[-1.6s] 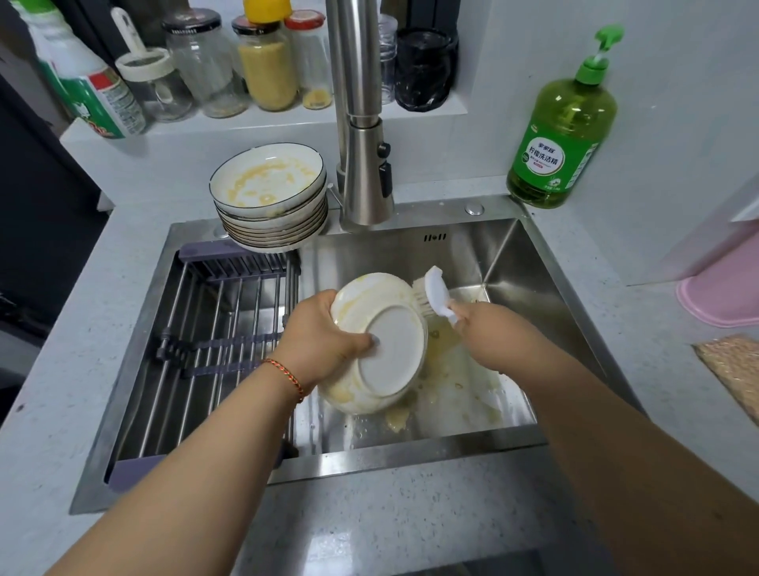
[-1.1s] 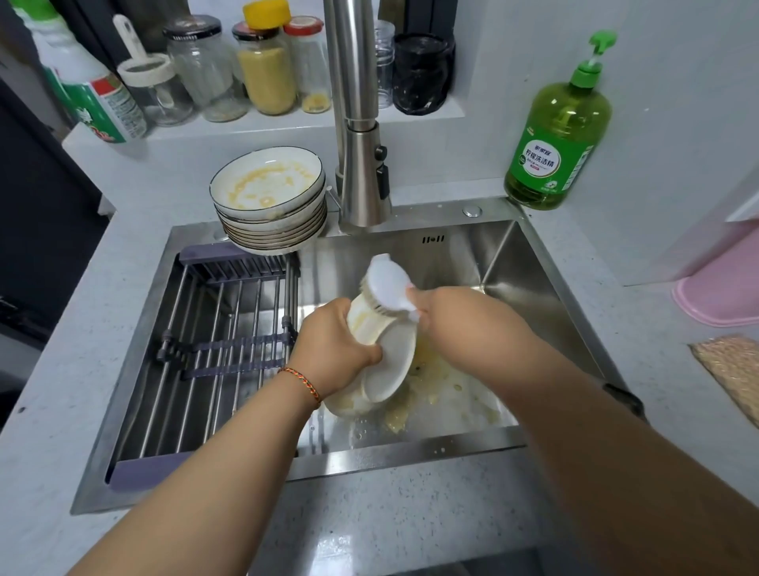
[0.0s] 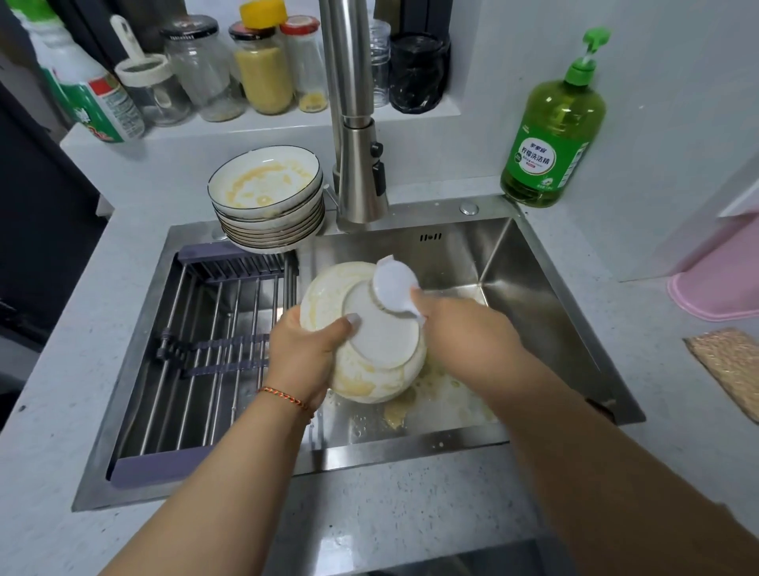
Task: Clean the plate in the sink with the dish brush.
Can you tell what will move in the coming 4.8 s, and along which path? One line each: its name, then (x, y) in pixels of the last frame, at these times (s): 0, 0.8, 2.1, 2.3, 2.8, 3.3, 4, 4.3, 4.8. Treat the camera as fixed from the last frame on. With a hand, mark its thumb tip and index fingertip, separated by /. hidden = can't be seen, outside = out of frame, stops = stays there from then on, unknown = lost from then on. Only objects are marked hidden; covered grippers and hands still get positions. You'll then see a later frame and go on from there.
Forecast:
white plate with blue petal pattern: (365, 333) (351, 328) (346, 323) (361, 329) (350, 337) (350, 335) (382, 318) (396, 306) (333, 305)
white dish brush with gray handle: (401, 291) (378, 307) (402, 337) (403, 292) (421, 318) (419, 340) (463, 354) (470, 340) (460, 347)
left hand: (355, 319)/(334, 305) (344, 309)/(329, 299) (334, 306)/(321, 299) (348, 312)/(335, 303) (335, 320)/(320, 315) (340, 321)/(326, 314) (355, 356)/(371, 348) (325, 331)/(338, 339) (283, 327)/(296, 313)
right hand: (433, 311)/(410, 281) (424, 334)/(384, 291) (442, 346)/(406, 322) (423, 301)/(422, 300) (439, 339)/(420, 315) (434, 353)/(421, 336) (432, 319)/(427, 315) (445, 308)/(442, 304) (433, 283)/(425, 301)

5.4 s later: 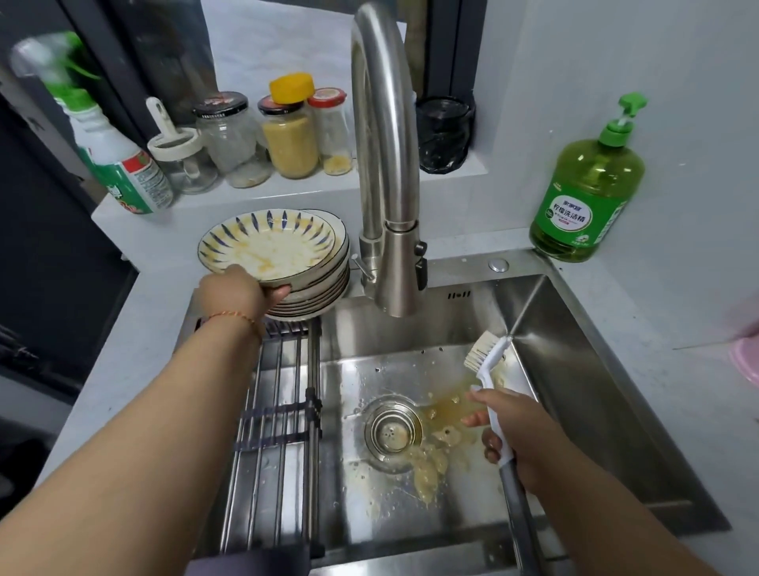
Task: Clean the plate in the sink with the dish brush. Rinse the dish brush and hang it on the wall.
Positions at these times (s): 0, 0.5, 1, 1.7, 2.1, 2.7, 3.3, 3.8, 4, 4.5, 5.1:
white plate with blue petal pattern: (267, 246) (283, 245) stops
white dish brush with gray handle: (502, 442) (471, 445) (439, 444) (447, 457) (442, 442) (468, 438) (440, 383) (518, 368) (547, 334) outside hidden
left hand: (280, 261)/(245, 289) (244, 253)/(256, 287) (362, 257)/(363, 268) (360, 273)/(359, 282) (360, 272)/(361, 281) (359, 272)/(361, 282) (347, 258)/(350, 262) (478, 396)/(472, 387) (497, 366)/(490, 384) (710, 181)/(751, 192) unknown
right hand: (468, 390)/(464, 397) (448, 415)/(438, 410) (416, 402)/(396, 399) (418, 416)/(405, 415) (411, 390)/(403, 394) (435, 395)/(413, 394) (451, 382)/(443, 396) (494, 364)/(488, 367) (518, 341)/(511, 341) (723, 121)/(705, 147) unknown

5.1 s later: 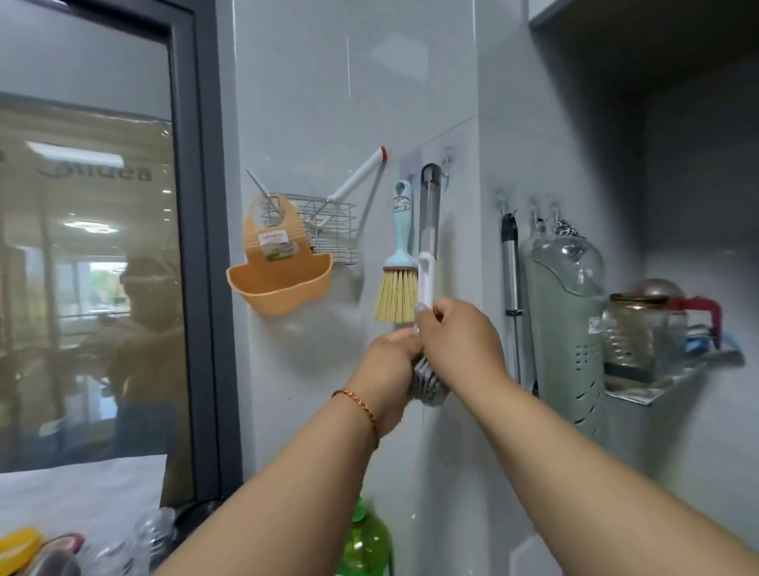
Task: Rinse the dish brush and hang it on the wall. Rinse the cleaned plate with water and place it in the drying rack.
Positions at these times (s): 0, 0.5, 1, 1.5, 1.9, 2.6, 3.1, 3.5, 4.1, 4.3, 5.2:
left hand: (429, 343)/(444, 351) (436, 322)/(444, 327) (423, 329)/(429, 337) outside outside outside outside outside outside outside outside
right hand: (422, 299)/(430, 331) (427, 281)/(436, 306) (432, 313)/(439, 319) outside outside outside outside outside outside outside outside

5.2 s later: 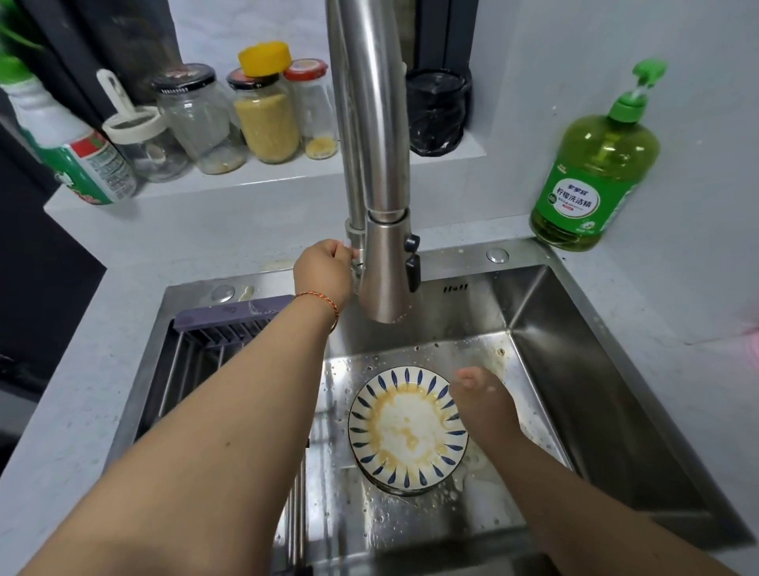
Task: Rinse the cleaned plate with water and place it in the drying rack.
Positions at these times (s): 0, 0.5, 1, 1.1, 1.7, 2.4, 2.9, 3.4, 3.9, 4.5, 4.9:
white plate with blue petal pattern: (408, 428) (407, 427) (407, 426) (408, 427) (408, 426) (408, 404) (421, 400) (418, 391) (403, 401) (398, 403) (395, 402)
small steel faucet lever: (356, 259) (349, 267) (348, 269) stops
left hand: (337, 253)/(340, 271) (334, 256)/(333, 276) (329, 262)/(335, 280) (321, 271)/(330, 288) (357, 447)/(350, 446) (350, 396)/(386, 394) (350, 391)/(387, 390) (344, 378)/(378, 371) (339, 379)/(361, 375) (332, 385)/(355, 379) (340, 395)/(354, 377)
right hand: (456, 383)/(454, 378) (459, 415)/(472, 401) (462, 419)/(474, 408) (464, 421)/(475, 409) (460, 419)/(474, 406) (448, 400)/(457, 400) (374, 428)/(355, 390) (364, 424)/(340, 378) (371, 464)/(362, 420) (374, 457)/(360, 412) (361, 397)/(366, 350)

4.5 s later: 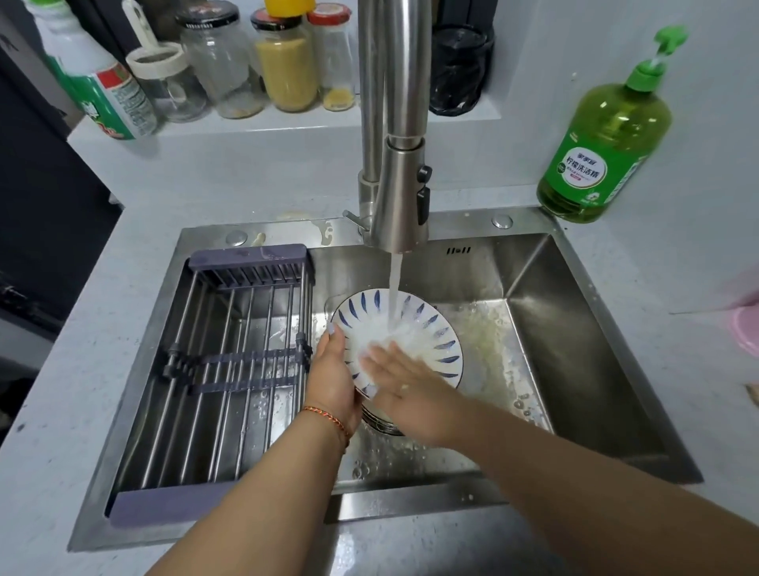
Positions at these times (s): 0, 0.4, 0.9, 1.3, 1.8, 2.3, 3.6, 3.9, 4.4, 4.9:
white plate with blue petal pattern: (396, 344) (393, 344) (404, 326) (379, 296) (359, 314) (390, 300) (398, 333) (388, 335) (368, 328) (371, 326)
left hand: (337, 323)/(357, 321) (343, 332)/(357, 319) (361, 296)/(379, 290) (338, 287)/(348, 272) (329, 305)/(343, 301) (393, 301)/(375, 297) (368, 306)/(380, 305) (373, 328)/(365, 322) (363, 322)/(353, 326) (370, 318)/(355, 324)
right hand: (371, 386)/(361, 349) (363, 336)/(369, 296) (431, 394)/(407, 334) (407, 345)/(385, 293) (404, 354)/(390, 327) (409, 338)/(400, 332) (439, 341)/(413, 323) (429, 330)/(413, 322) (386, 353)/(400, 310) (395, 364)/(391, 326)

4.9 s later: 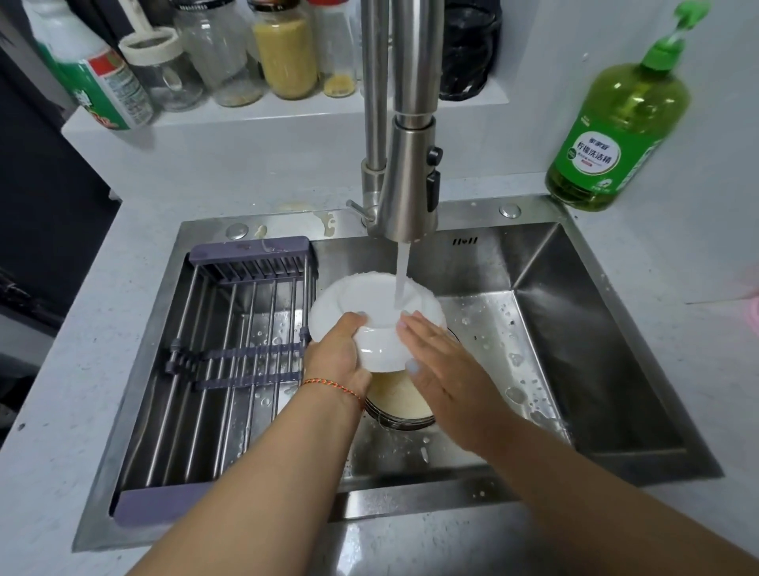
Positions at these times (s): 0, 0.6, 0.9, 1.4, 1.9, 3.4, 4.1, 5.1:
white plate with blue petal pattern: (377, 319) (388, 335) (405, 349) (444, 336) (450, 318) (431, 346) (405, 328) (404, 327)
left hand: (376, 312)/(360, 317) (395, 330)/(376, 305) (402, 345)/(384, 308) (424, 304)/(420, 272) (457, 310)/(437, 281) (417, 330)/(396, 303) (350, 301)/(366, 294) (340, 306)/(351, 290)
right hand: (404, 359)/(398, 320) (359, 297)/(338, 284) (372, 288)/(361, 277) (487, 289)/(453, 302) (488, 300)/(454, 301) (443, 325)/(440, 320) (367, 350)/(346, 319) (352, 332)/(337, 299)

